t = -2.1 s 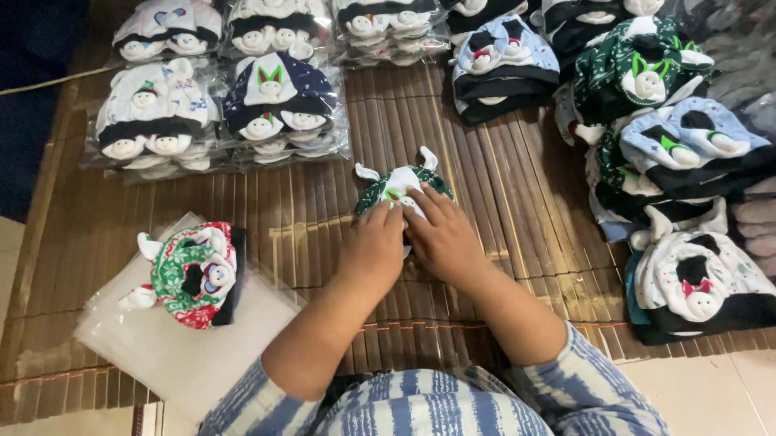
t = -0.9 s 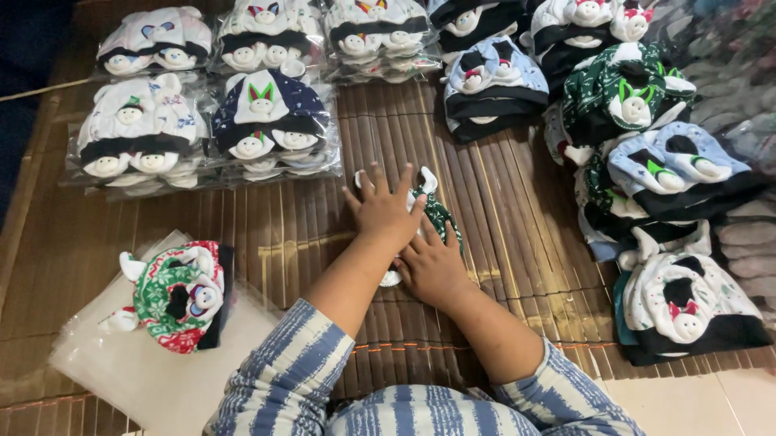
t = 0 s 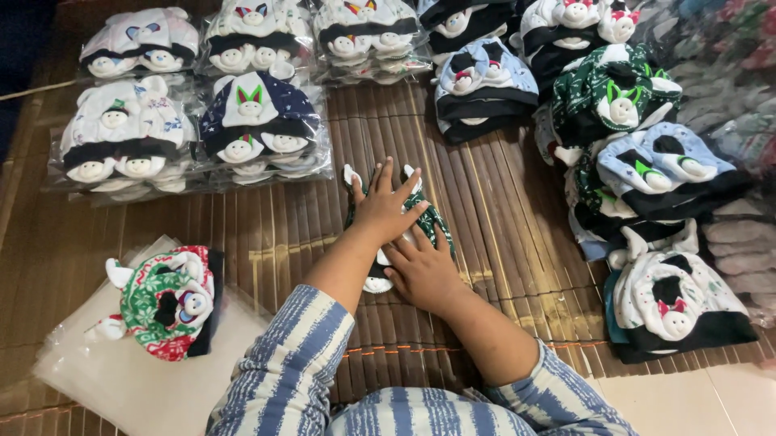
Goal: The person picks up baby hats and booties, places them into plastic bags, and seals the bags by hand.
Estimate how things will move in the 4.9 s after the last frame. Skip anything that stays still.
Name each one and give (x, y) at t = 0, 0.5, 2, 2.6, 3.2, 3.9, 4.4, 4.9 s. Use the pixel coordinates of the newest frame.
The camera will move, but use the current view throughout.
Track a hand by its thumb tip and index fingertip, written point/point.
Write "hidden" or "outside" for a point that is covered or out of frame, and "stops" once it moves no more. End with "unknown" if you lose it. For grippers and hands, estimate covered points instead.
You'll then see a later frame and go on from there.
green and white baby hat with booties: (400, 228) (400, 228) (395, 241) (395, 243) (395, 241) (378, 229) (374, 228) (378, 243)
left hand: (425, 202)/(417, 173) (418, 204)/(412, 177) (369, 249)/(344, 233) (373, 249)/(336, 250) (372, 251)/(347, 239) (376, 248)/(369, 245) (314, 318)/(305, 289) (224, 365)/(223, 335)
right hand: (386, 271)/(386, 245) (385, 270)/(386, 246) (427, 242)/(439, 223) (421, 254)/(453, 249) (417, 253)/(443, 239) (373, 268)/(382, 234) (382, 268)/(372, 237) (324, 318)/(320, 280)

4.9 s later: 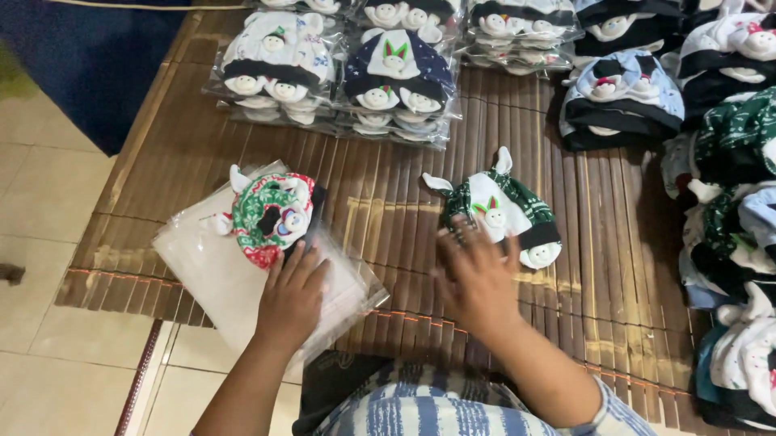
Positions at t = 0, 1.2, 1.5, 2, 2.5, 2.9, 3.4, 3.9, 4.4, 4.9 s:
green and white baby hat with booties: (497, 216) (497, 216) (497, 216) (499, 220) (517, 226) (520, 229) (519, 230) (516, 210) (508, 215) (529, 219)
clear plastic bag: (291, 272) (416, 301) (433, 281) (415, 252) (498, 245) (498, 245) (498, 245) (498, 245) (466, 239) (460, 245)
left hand: (322, 287)/(328, 261) (323, 262)/(315, 228) (355, 261)/(353, 225) (354, 231)/(369, 206) (474, 235)/(452, 226) (502, 234)/(459, 213) (502, 236)/(474, 207) (508, 216)/(495, 212) (464, 321)/(458, 286) (442, 319)/(451, 295)
right hand: (429, 272)/(442, 235) (485, 268)/(487, 274) (500, 289)/(497, 290) (532, 223)/(556, 222) (538, 236)/(560, 224) (543, 242)/(571, 232) (540, 241)/(566, 231) (510, 236)/(519, 208) (495, 253)/(503, 219) (533, 257)/(546, 218)

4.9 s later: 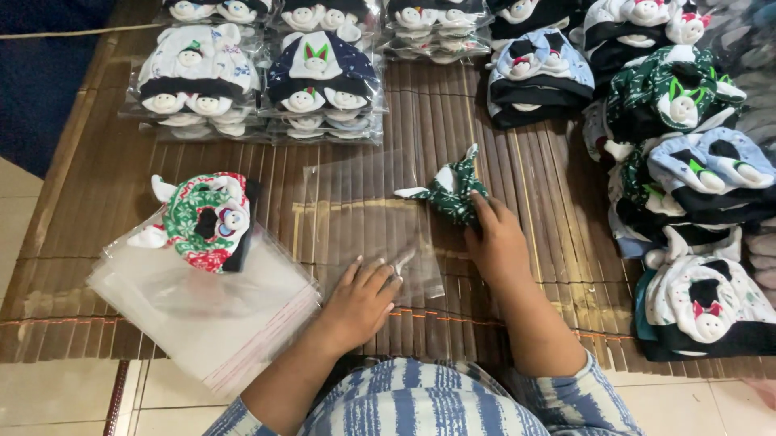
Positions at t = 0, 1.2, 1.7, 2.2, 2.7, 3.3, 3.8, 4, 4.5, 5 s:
green and white baby hat with booties: (458, 196) (505, 197) (533, 205) (498, 276) (508, 285) (496, 282) (494, 264) (487, 260) (473, 244) (450, 246)
clear plastic bag: (367, 228) (406, 191) (413, 188) (422, 190) (415, 192) (444, 188) (447, 193) (450, 192) (450, 187) (426, 180)
left hand: (392, 307)/(398, 281) (414, 236)/(426, 236) (424, 239)/(424, 232) (424, 228)/(432, 235) (427, 257)/(433, 228) (441, 238)/(447, 231) (443, 247)/(453, 240) (444, 252)/(456, 243) (445, 244)/(453, 229) (418, 218)/(423, 216)
right hand: (470, 232)/(474, 193) (510, 233)/(522, 192) (541, 239)/(551, 195) (546, 314)/(527, 260) (544, 299)/(523, 265) (526, 298)/(512, 264) (519, 286)/(510, 247) (504, 279)/(501, 242) (482, 248)/(494, 230) (457, 274)/(468, 238)

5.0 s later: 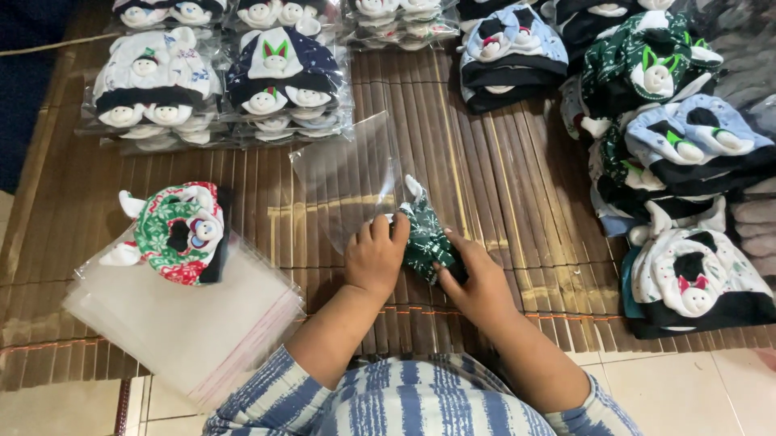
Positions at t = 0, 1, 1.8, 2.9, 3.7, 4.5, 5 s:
green and white baby hat with booties: (427, 242) (421, 210) (414, 202) (406, 198) (396, 183) (402, 185) (404, 199)
clear plastic bag: (361, 188) (405, 187) (406, 194) (402, 196) (402, 194) (410, 202) (414, 224)
left hand: (391, 217)/(396, 214) (447, 240)/(462, 228) (441, 249)/(441, 214) (466, 271)/(479, 241) (464, 272)/(478, 240) (420, 287)/(448, 254) (395, 319)/(411, 262)
right hand: (437, 269)/(445, 232) (444, 271)/(456, 252) (432, 265)/(434, 238) (415, 259)/(403, 227) (397, 237)/(385, 211) (484, 236)/(489, 230) (476, 245)/(480, 236)

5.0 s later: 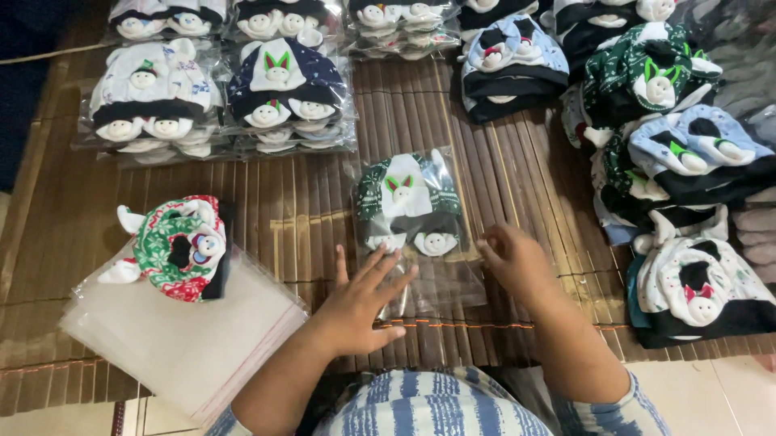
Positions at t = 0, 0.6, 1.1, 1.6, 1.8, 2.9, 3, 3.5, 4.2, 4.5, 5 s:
clear plastic bag: (416, 228) (410, 225) (410, 225) (410, 225) (410, 225) (409, 230) (408, 231) (412, 230) (405, 224) (408, 211) (419, 202)
left hand: (398, 325)/(415, 267) (404, 195)/(398, 153) (401, 199)/(397, 157) (404, 199)/(390, 154) (400, 194)/(379, 150) (348, 240)/(340, 226) (347, 241)/(340, 231) (354, 255)/(353, 249) (348, 243)/(350, 239) (346, 233)/(335, 214) (349, 254)/(366, 232)
right hand: (479, 249)/(482, 240) (406, 189)/(409, 153) (402, 190)/(407, 157) (402, 189)/(408, 157) (406, 187)/(414, 155) (472, 241)/(474, 236) (471, 242)/(473, 237) (473, 250)/(474, 246) (470, 238)/(472, 235) (476, 229)/(477, 226) (485, 240)/(488, 232)

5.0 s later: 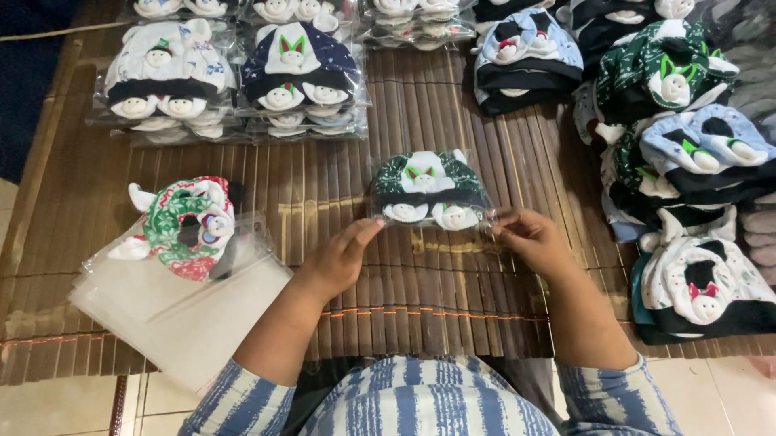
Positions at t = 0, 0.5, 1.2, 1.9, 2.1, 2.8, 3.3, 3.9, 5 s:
left hand: (359, 242)/(378, 220) (357, 258)/(380, 223) (422, 193)/(418, 162) (438, 188)/(431, 154) (438, 188)/(430, 157) (434, 189)/(429, 158) (435, 190)/(425, 159) (434, 190)/(422, 156) (446, 200)/(425, 160)
right hand: (494, 233)/(498, 225) (487, 247)/(488, 240) (450, 184)/(461, 157) (436, 190)/(437, 157) (437, 191)/(437, 159) (436, 191)/(437, 160) (434, 191)/(437, 159) (435, 191)/(437, 157) (425, 197)/(437, 161)

